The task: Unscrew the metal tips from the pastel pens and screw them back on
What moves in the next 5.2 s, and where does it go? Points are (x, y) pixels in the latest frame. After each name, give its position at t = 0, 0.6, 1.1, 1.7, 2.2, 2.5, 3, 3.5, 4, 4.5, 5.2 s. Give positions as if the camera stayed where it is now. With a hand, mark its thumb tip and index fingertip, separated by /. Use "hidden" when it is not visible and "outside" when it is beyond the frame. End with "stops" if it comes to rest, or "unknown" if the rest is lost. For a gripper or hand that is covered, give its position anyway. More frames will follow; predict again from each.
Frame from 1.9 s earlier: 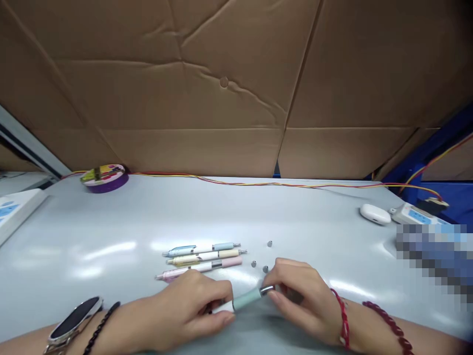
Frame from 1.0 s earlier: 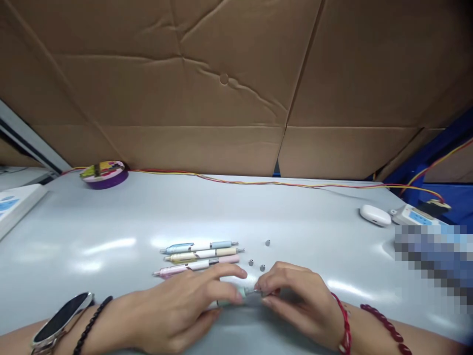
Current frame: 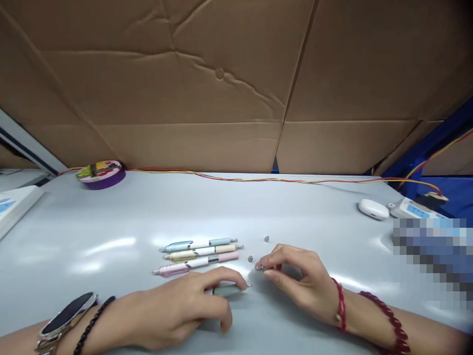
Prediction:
mint green pen: (217, 292) (218, 294) (219, 298) (216, 292) (218, 277) (219, 281) (221, 294) (223, 235) (223, 233) (194, 229) (194, 229)
pink pen: (197, 263) (197, 263) (197, 263) (197, 263) (197, 263) (197, 263) (197, 263) (197, 263) (197, 263) (197, 263) (206, 267)
metal pen tip: (262, 268) (259, 287) (253, 293) (271, 247) (262, 250) (259, 255) stops
left hand: (198, 308)/(224, 337) (198, 319)/(226, 336) (208, 324)/(227, 343) (197, 316)/(219, 331) (202, 292)/(225, 316) (200, 300)/(226, 321) (213, 310)/(231, 323) (206, 244)/(215, 255) (210, 239)/(218, 250) (216, 263)/(232, 252) (216, 265)/(225, 265)
right hand: (267, 275)/(262, 276) (265, 294)/(258, 293) (257, 301)/(252, 304) (275, 249)/(270, 253) (270, 254)/(256, 245) (272, 264)/(265, 259) (253, 291)/(253, 296) (272, 275)/(259, 278) (271, 258)/(260, 256) (259, 270)/(248, 247) (263, 262)/(253, 245)

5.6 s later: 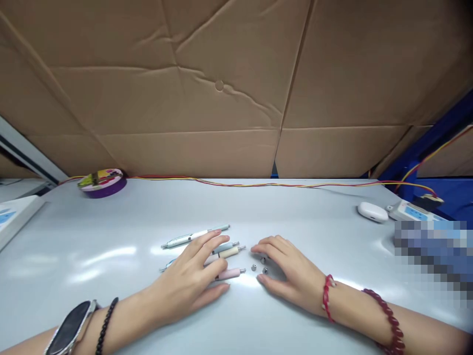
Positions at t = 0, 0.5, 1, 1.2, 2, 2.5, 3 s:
pink pen: (214, 277) (212, 283) (224, 298) (216, 304) (219, 294) (224, 298) (226, 301)
metal pen tip: (265, 270) (265, 270) (267, 272) (267, 276) (256, 292) (256, 296) (257, 302)
left hand: (223, 278)/(224, 274) (224, 289)/(233, 283) (233, 301)/(215, 301) (233, 308)/(219, 302) (230, 294)/(235, 301) (236, 296)/(234, 308) (235, 299)/(233, 312)
right hand: (264, 275)/(251, 255) (267, 277)/(251, 253) (269, 273)/(271, 276) (270, 277)/(273, 285) (260, 294)/(254, 295) (256, 302)/(257, 300) (254, 310)/(259, 314)

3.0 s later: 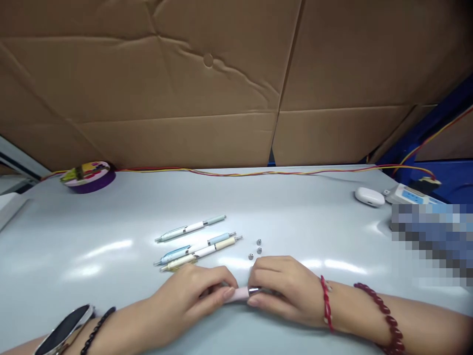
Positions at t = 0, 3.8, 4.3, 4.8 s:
pink pen: (220, 295) (236, 291) hidden hidden
metal pen tip: (253, 291) (263, 297) hidden hidden
left hand: (231, 289)/(230, 301) (244, 297)/(236, 294) (205, 323)/(206, 306) unknown
right hand: (251, 298)/(255, 301) outside outside (227, 336)/(234, 330)

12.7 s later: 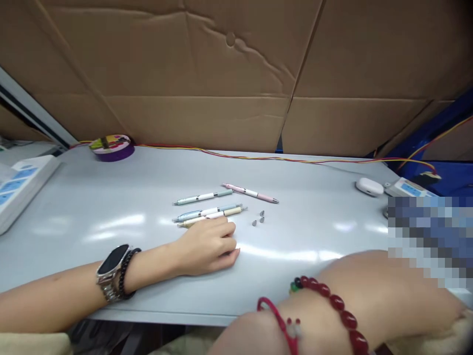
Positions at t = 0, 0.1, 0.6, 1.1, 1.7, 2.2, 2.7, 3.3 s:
pale yellow pen: (212, 216) (212, 216) (223, 220) (224, 227) (225, 230) (227, 232) (227, 236) (227, 236)
metal pen tip: (254, 223) (254, 223) (252, 227) (270, 219) (258, 226) (259, 230) (259, 238) (260, 237)
left hand: (237, 247)/(223, 254) (232, 235)/(225, 241) (226, 219)/(219, 219) (232, 227)/(224, 230) (238, 234)/(228, 235) (242, 236)/(227, 238) (241, 243)/(228, 242) (240, 243)/(228, 243)

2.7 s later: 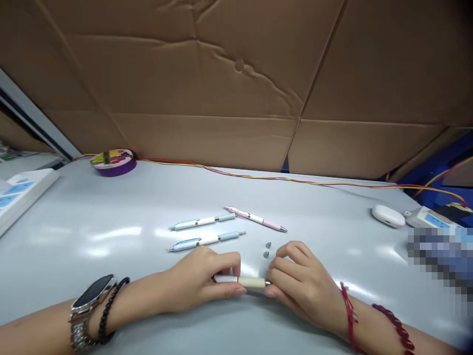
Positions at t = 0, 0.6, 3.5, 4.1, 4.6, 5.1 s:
pale yellow pen: (229, 279) (230, 278) (258, 287) (247, 278) (249, 291) (257, 288)
metal pen tip: (268, 283) (268, 282) hidden (282, 274) (289, 267) (296, 264)
left hand: (246, 288)/(230, 285) (244, 289)/(231, 286) (262, 345)/(266, 313) (256, 279)/(245, 279) unknown
right hand: (270, 290)/(269, 282) (268, 284)/(263, 278) (293, 287)/(299, 301) (287, 283)/(286, 288) (290, 269)/(285, 280) (295, 279)/(279, 274)

